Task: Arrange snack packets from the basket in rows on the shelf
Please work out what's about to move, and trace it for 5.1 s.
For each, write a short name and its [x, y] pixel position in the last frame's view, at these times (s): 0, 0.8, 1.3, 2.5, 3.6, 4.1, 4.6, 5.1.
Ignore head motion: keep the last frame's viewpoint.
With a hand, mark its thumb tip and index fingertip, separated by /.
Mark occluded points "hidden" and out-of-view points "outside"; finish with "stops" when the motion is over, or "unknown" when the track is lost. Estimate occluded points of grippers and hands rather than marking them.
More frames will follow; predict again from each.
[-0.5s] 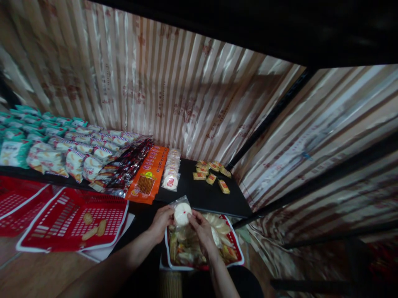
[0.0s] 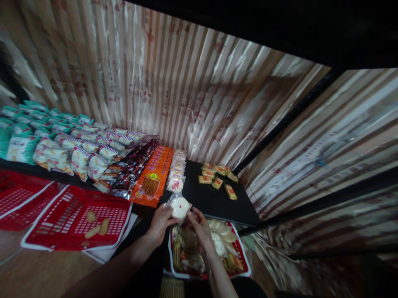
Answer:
white rice cracker packet with red label: [179, 207] [179, 204] [177, 207] [176, 192] [176, 186] stops
left hand: [176, 207]/[174, 206] [171, 212]/[178, 207] [165, 204]/[175, 202] [168, 202]/[174, 196] [173, 199]/[176, 191] [179, 220]/[186, 215] [185, 242]/[187, 227] [186, 236]/[188, 217]
right hand: [189, 211]/[192, 208] [187, 199]/[181, 199] [183, 202]/[182, 202] [180, 196]/[183, 196] [181, 188]/[182, 187] [194, 207]/[193, 203] [193, 228]/[191, 223] [200, 224]/[193, 223]

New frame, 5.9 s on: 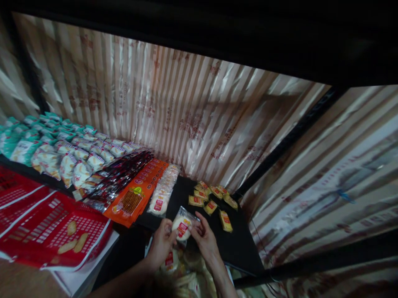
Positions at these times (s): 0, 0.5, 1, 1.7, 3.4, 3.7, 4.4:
white rice cracker packet with red label: [182, 228] [191, 202] [190, 181] [185, 177] stops
white rice cracker packet with red label: hidden hidden hidden hidden hidden [201, 270] [216, 214]
left hand: [176, 230]/[173, 230] [185, 208]/[182, 201] [189, 194]/[190, 185] [190, 194]/[189, 189] [183, 286]/[178, 281] [192, 266]/[194, 269] [208, 208]/[210, 212]
right hand: [191, 225]/[194, 214] [195, 205]/[194, 205] [193, 183]/[192, 183] [190, 177]/[189, 179] [195, 273]/[192, 276] unknown

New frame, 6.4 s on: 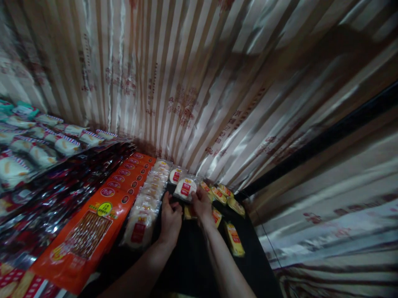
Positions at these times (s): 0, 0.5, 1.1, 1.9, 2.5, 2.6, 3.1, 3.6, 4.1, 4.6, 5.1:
white rice cracker packet with red label: [185, 189] [178, 181] stops
right hand: [193, 192]/[191, 188] [186, 183]/[185, 181] [191, 188]/[191, 183] outside outside outside unknown

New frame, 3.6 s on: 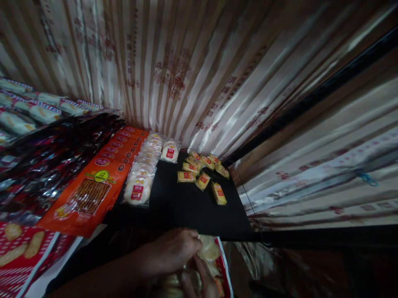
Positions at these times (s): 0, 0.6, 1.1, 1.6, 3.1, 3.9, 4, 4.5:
left hand: [196, 255]/[193, 263] [202, 245]/[209, 247] [177, 265]/[176, 268] [160, 275]/[160, 273] unknown
right hand: [184, 274]/[190, 253] [190, 253]/[192, 241] [178, 269]/[173, 265] [169, 295]/[170, 274] unknown

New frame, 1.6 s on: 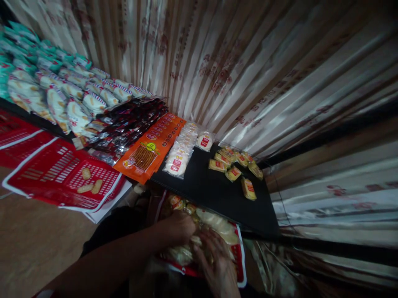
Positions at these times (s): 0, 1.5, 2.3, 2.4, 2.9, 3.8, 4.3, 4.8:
white rice cracker packet with red label: hidden hidden hidden hidden [156, 205] [230, 198] [220, 172] hidden

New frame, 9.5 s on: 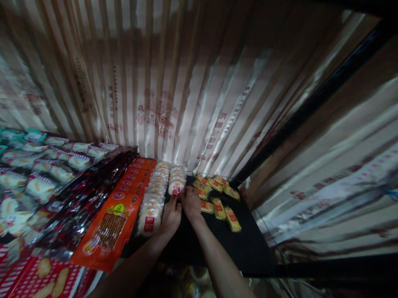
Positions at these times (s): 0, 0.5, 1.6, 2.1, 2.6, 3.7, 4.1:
white rice cracker packet with red label: hidden hidden outside [206, 297] [191, 264] [178, 204] [176, 197]
left hand: [179, 206]/[179, 199] [188, 261]/[197, 262] outside [199, 297]/[197, 290] [189, 274]/[185, 272] [178, 230]/[182, 215] [178, 225]/[179, 209]
right hand: [184, 195]/[184, 191] [208, 248]/[202, 242] outside outside/[208, 297] [206, 284]/[202, 266] [185, 200]/[184, 193] [183, 196]/[182, 187]

